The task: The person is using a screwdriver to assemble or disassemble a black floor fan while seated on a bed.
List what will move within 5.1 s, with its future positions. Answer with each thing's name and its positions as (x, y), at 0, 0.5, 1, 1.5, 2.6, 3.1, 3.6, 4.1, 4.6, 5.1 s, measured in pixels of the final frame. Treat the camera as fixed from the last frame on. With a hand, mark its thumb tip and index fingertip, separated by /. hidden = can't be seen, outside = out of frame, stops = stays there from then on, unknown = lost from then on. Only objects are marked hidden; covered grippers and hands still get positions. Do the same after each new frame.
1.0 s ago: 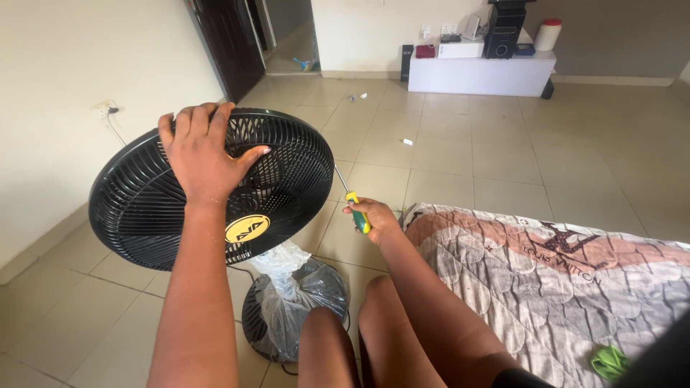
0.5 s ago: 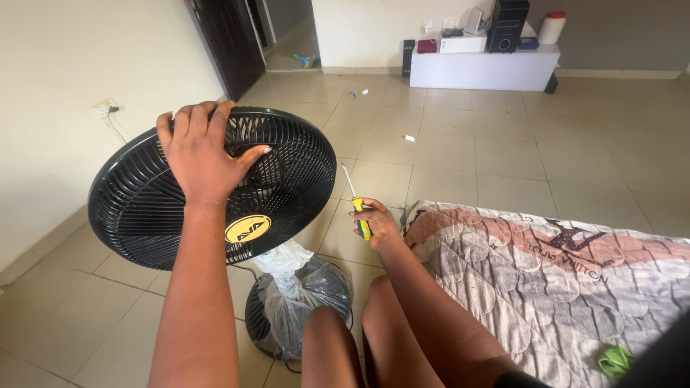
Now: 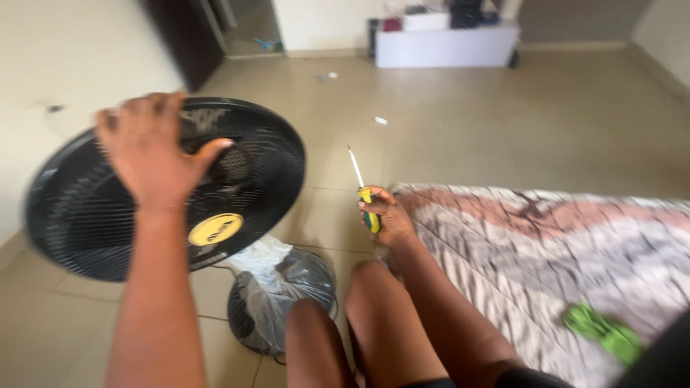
yellow and green screwdriver: (365, 197) (495, 244) (501, 266) (516, 265) (533, 275) (584, 296) (507, 244) (469, 224) (399, 222) (360, 226)
black floor fan: (189, 199) (265, 193) (326, 184) (326, 184) (326, 184) (326, 184) (326, 184) (326, 184) (164, 189) (152, 172)
left hand: (226, 145)/(175, 104) (326, 167)/(313, 145) (483, 222)/(481, 219) (479, 253)/(483, 249) (487, 261)/(487, 260) (433, 248)/(444, 251) (376, 236)/(391, 233) (250, 208)/(211, 189) (187, 127)/(121, 59) (160, 115)/(88, 42)
right hand: (361, 206)/(364, 191) (489, 254)/(495, 238) (497, 280)/(499, 259) (500, 264)/(498, 267) (522, 271)/(516, 268) (567, 283)/(567, 279) (492, 245)/(488, 239) (456, 230)/(451, 223) (386, 232)/(383, 227) (351, 238)/(343, 233)

